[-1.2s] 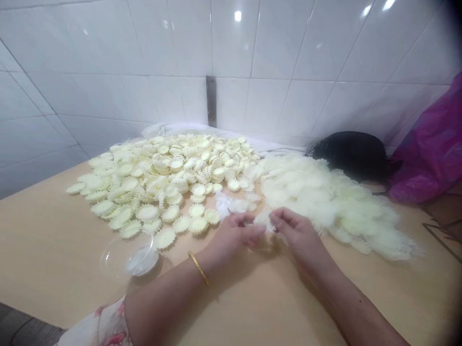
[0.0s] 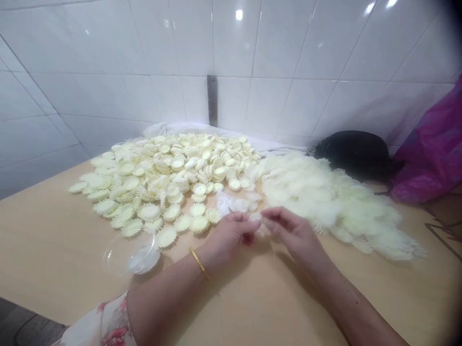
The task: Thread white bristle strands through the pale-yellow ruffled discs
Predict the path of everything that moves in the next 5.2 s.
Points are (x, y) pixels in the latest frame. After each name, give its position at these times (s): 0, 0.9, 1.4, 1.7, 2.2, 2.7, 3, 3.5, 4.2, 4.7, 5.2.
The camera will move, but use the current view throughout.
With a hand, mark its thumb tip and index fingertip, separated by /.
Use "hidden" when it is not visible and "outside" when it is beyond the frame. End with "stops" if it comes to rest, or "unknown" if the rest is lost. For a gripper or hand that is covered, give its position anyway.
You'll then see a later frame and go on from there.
stack of thin white fringed discs: (257, 221) (257, 219) (264, 224) (260, 226) (252, 223) (264, 228) (253, 222) (264, 225) (264, 228) (265, 227) (252, 220)
left hand: (262, 223)/(247, 228) (261, 219)/(248, 226) (265, 225)/(256, 232) (266, 227)/(262, 223) (263, 224)/(255, 212) (266, 224)/(258, 211) (258, 217)/(254, 214) (262, 219)/(259, 227) (266, 226)/(259, 231) (268, 229)/(265, 215) (258, 217)/(250, 222)
right hand: (267, 220)/(263, 217) (298, 199)/(299, 212) (274, 214)/(268, 211) (287, 209)/(281, 208) (269, 215)/(261, 216) (264, 223)/(258, 221) (281, 207)/(285, 212) (264, 221)/(263, 213) (264, 218)/(272, 232) (264, 220)/(274, 235) (276, 209)/(284, 225)

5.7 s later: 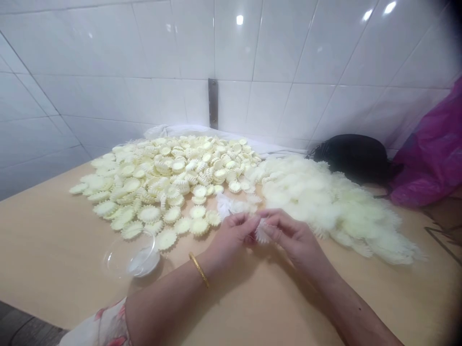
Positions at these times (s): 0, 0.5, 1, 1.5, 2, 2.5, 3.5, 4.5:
stack of thin white fringed discs: (263, 232) (262, 233) (282, 209) hidden hidden hidden hidden hidden
left hand: (260, 218)/(257, 232) (266, 231)/(255, 205) (268, 228)/(266, 222) (264, 224)/(264, 227) (263, 235)/(264, 238) (240, 284)/(237, 293) (137, 330)/(151, 331) (158, 297)/(123, 297)
right hand: (266, 226)/(265, 235) (266, 222)/(267, 227) (296, 197)/(286, 203) (267, 212)/(265, 198) (271, 195)/(275, 186) (253, 209)/(247, 202) (213, 221)/(214, 226) (207, 249)/(204, 255)

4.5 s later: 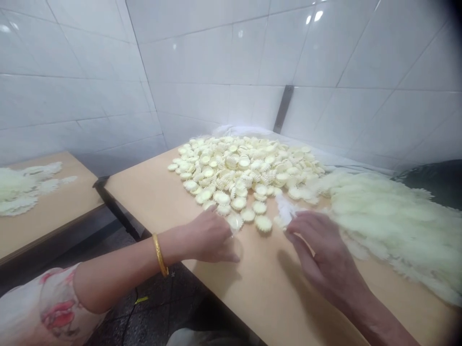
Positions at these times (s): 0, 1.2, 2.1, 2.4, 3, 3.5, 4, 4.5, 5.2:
pale-yellow ruffled disc: (280, 223) (267, 206) (276, 223) (270, 237) (279, 251) (289, 268) stops
pale-yellow ruffled disc: (259, 208) (259, 208) (259, 208) (259, 208) (285, 208) (300, 219) (311, 203) (300, 218) (326, 221)
left hand: (246, 256)/(221, 246) (279, 194)/(277, 195) (272, 255)/(268, 270) (274, 264)/(271, 273) (308, 279)/(290, 273) (299, 234)/(293, 214) (251, 254)/(225, 254) (303, 204)/(306, 207) (323, 218)/(331, 220)
right hand: (293, 235)/(288, 238) (286, 233)/(282, 237) (279, 224)/(284, 237) (269, 224)/(274, 233) (291, 207)/(294, 219) (312, 227)/(310, 233) (323, 214)/(320, 219) (313, 227)/(304, 232) (332, 229)/(321, 219)

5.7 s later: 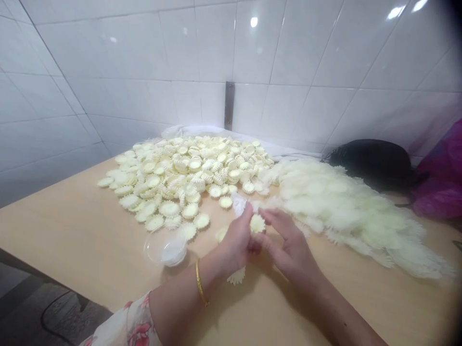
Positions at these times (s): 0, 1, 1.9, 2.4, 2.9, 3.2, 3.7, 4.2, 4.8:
pale-yellow ruffled disc: (257, 224) (268, 220) (280, 214) (282, 215) (277, 221) (273, 227) (265, 233) (258, 237) (269, 239)
pale-yellow ruffled disc: hidden (273, 233) (247, 251) stops
left hand: (251, 201)/(263, 219) (273, 225)/(266, 231) (249, 207)/(254, 221) (185, 272)/(175, 268) (192, 257)/(171, 272) (196, 262)/(183, 268) (252, 220)/(259, 228) (259, 203)/(259, 229) (277, 220)/(280, 233)
right hand: (260, 233)/(255, 213) (275, 218)/(279, 235) (277, 211)/(266, 219) (285, 210)/(288, 214) (281, 214)/(282, 218) (276, 216)/(276, 220) (270, 224)/(267, 227) (297, 208)/(291, 210) (258, 218)/(254, 223)

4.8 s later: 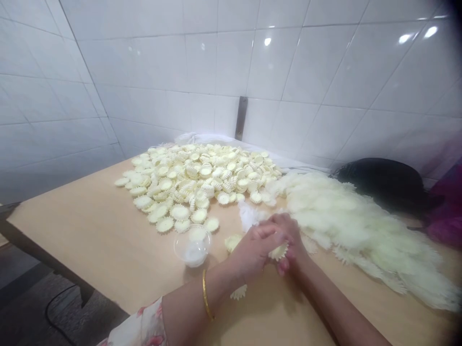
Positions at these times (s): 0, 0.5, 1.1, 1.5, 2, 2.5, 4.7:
white cloth scrap: (250, 215) (250, 215) (250, 215) (255, 196) (287, 306) (243, 210) (251, 211)
pale-yellow ruffled disc: (278, 250) (266, 234) (263, 259) (260, 283) (256, 316) (260, 298) hidden
left hand: (288, 231)/(290, 245) (266, 218)/(273, 235) (288, 265)/(275, 276) (290, 325)/(276, 325) (268, 330)/(268, 325) (277, 308)/(273, 297) (261, 210)/(264, 213)
right hand: (266, 228)/(261, 233) (283, 223)/(274, 217) (282, 212)/(277, 215) (266, 203)/(259, 202) (306, 297)/(302, 315) (256, 215)/(249, 216) (267, 239)/(249, 224)

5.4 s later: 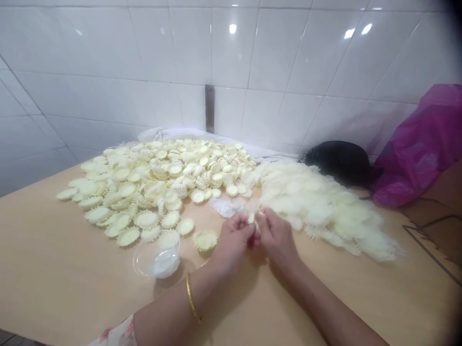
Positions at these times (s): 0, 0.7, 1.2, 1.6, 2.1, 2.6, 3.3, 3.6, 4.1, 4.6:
pale-yellow ruffled disc: (252, 220) hidden hidden (256, 217) (257, 217) (250, 218) (264, 227) (256, 236) (241, 220) (226, 213)
left hand: (261, 224)/(255, 229) (279, 254)/(280, 256) (270, 237)/(272, 241) (258, 227)/(258, 238) (252, 213)/(251, 224) (247, 213)/(250, 213) (260, 221)/(259, 221) (259, 222)/(260, 222) (238, 211)/(243, 209) unknown
right hand: (259, 213)/(259, 228) (283, 197)/(279, 224) (265, 207)/(263, 224) (264, 213)/(252, 203) (261, 213)/(271, 233) (253, 225)/(247, 207) (266, 218)/(261, 218) (256, 224)/(254, 213) (117, 305)/(152, 303) (218, 233)/(206, 233)

